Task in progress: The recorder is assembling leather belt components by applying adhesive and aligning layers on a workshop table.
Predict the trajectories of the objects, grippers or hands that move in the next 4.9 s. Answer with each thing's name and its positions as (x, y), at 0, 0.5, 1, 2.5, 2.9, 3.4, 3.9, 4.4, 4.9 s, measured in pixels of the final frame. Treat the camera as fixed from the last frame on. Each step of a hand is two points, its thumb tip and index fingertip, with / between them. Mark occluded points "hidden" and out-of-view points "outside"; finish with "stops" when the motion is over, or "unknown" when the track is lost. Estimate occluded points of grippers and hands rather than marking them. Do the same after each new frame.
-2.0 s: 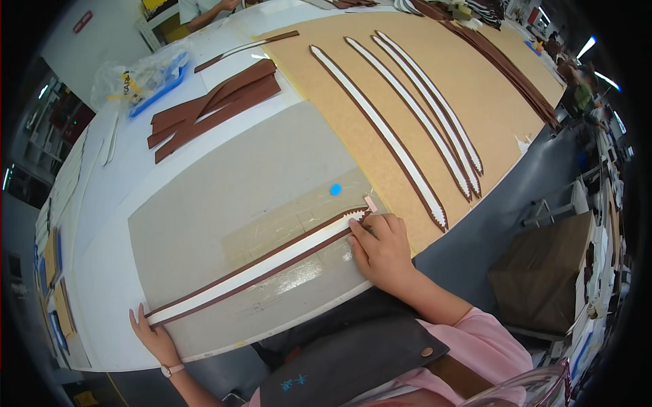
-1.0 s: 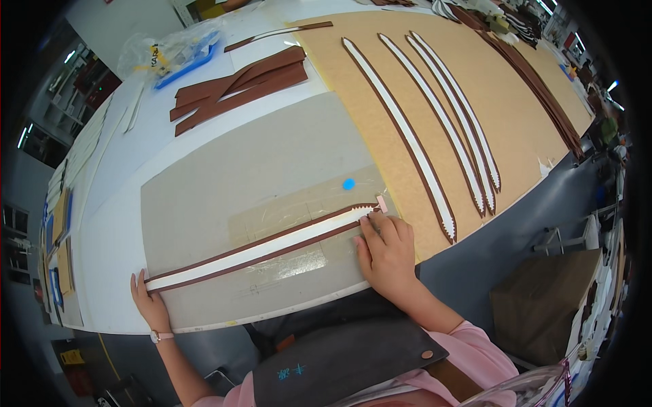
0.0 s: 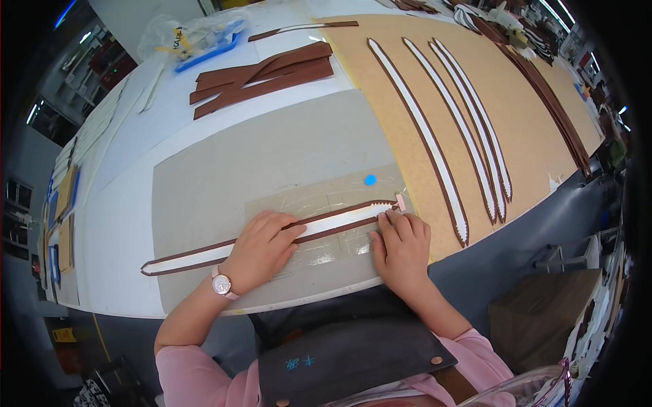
left hand: (291, 247)/(301, 229) (291, 244)/(313, 229) (302, 240)/(326, 229) (303, 237)/(329, 231) stops

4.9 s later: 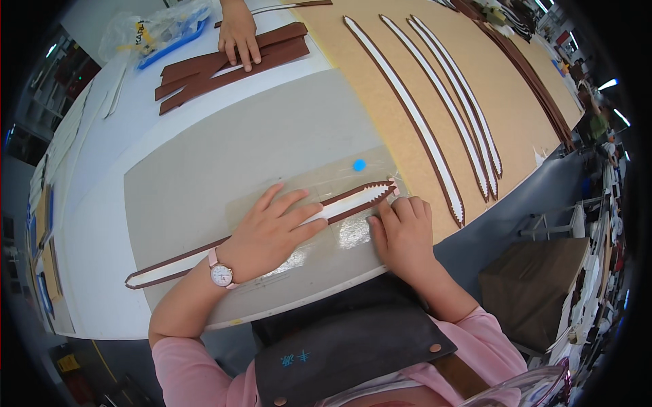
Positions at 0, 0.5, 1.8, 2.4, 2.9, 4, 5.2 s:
brown leather strap with white lining: (261, 233) (224, 248) (220, 248) (223, 248) (223, 247) (217, 253) (214, 255)
left hand: (297, 235)/(319, 221) (294, 239)/(320, 226) (298, 243)/(315, 219) (299, 241)/(316, 223) (297, 242)/(316, 223) (283, 245)/(292, 235) (286, 242)/(280, 215)
right hand: (371, 224)/(375, 206) (338, 226)/(330, 200) (335, 223)/(334, 214) (346, 230)/(334, 211) (345, 247)/(334, 227) (329, 255)/(315, 231) (322, 235)/(320, 207)

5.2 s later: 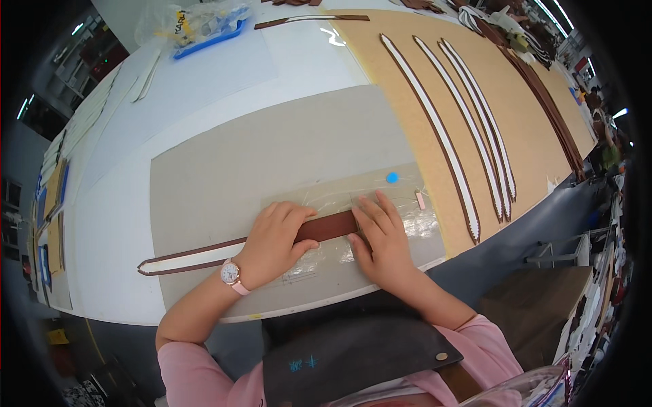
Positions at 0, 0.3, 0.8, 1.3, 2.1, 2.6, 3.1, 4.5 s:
left hand: (314, 244)/(311, 217) (322, 238)/(322, 224) (323, 233)/(326, 232) (322, 232)/(321, 226) (292, 233)/(318, 211) (313, 245)/(326, 214) (311, 245)/(325, 213) (279, 254)/(289, 244)
right hand: (349, 240)/(350, 214) (357, 230)/(358, 216) (352, 219)/(352, 239) (357, 222)/(355, 250) (377, 230)/(368, 216) (373, 232)/(363, 214) (369, 242)/(358, 226) (369, 242)/(357, 227)

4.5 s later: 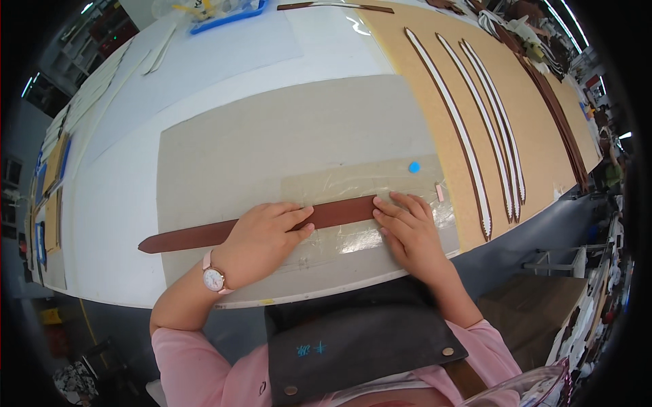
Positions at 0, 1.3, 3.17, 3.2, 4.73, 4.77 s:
brown leather strap with white lining: (255, 226) (307, 213) (242, 224) (241, 225) (227, 222) (225, 222)
small round blue piece: (414, 167) (356, 183) (329, 216) (329, 218) hidden hidden
left hand: (297, 237)/(307, 227) (290, 232)/(305, 221) (304, 236)/(316, 225) (305, 236)/(316, 225) (309, 227)/(317, 203) (311, 227)/(316, 199)
right hand: (388, 230)/(377, 213) (355, 188)/(352, 182) (333, 219)/(334, 214) (333, 221)/(334, 215) (380, 153)/(384, 131) (381, 152)/(386, 129)

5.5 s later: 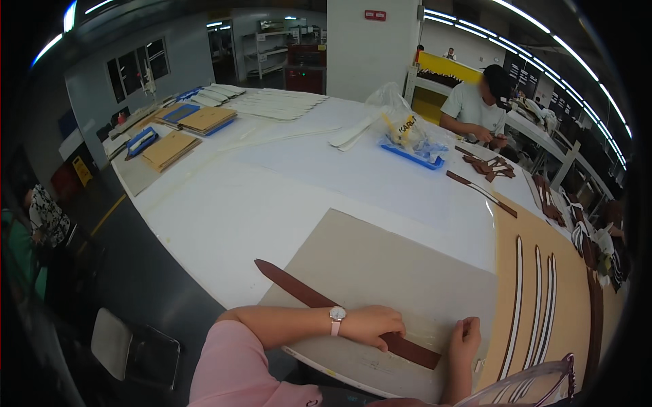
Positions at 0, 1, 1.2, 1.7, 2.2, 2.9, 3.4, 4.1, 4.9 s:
brown leather strap with white lining: (326, 304) (430, 308) (435, 260) (365, 335) (379, 339) (392, 340) (390, 338) (399, 338) (399, 339)
left hand: (382, 352)/(399, 337) (426, 318)/(428, 313) (438, 285)/(448, 282) (302, 294)/(317, 287) (277, 276)/(286, 265) (288, 285)/(289, 265) (292, 284)/(289, 263) (411, 353)/(429, 354) (410, 351)/(428, 356)
right hand: (461, 323)/(462, 325) (424, 349)/(446, 309) (358, 381)/(372, 326) (424, 367)/(438, 351) (422, 371)/(442, 357) (432, 375)/(450, 362) stops

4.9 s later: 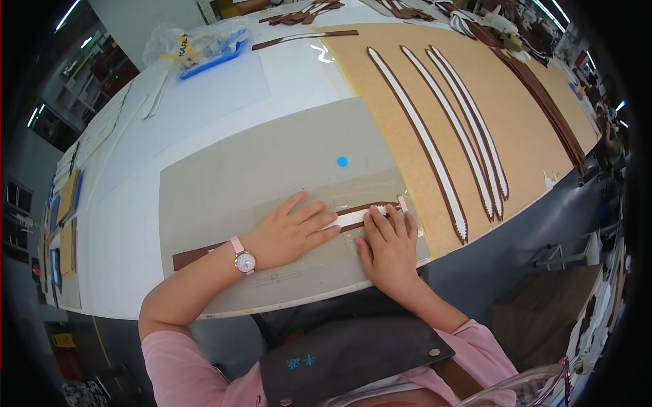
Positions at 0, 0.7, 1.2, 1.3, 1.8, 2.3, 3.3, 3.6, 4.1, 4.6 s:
brown leather strap with white lining: (287, 233) (287, 234) (243, 243) (244, 242) (239, 247) (251, 243) (244, 244) (244, 245) (242, 243) (237, 247)
left hand: (310, 237)/(335, 228) (313, 240)/(333, 229) (314, 239)/(334, 229) (314, 238)/(336, 230) (297, 243)/(301, 223) (320, 246)/(333, 225) (306, 231)/(314, 218) (308, 232)/(315, 222) (307, 232)/(313, 220) (297, 248)/(305, 237)

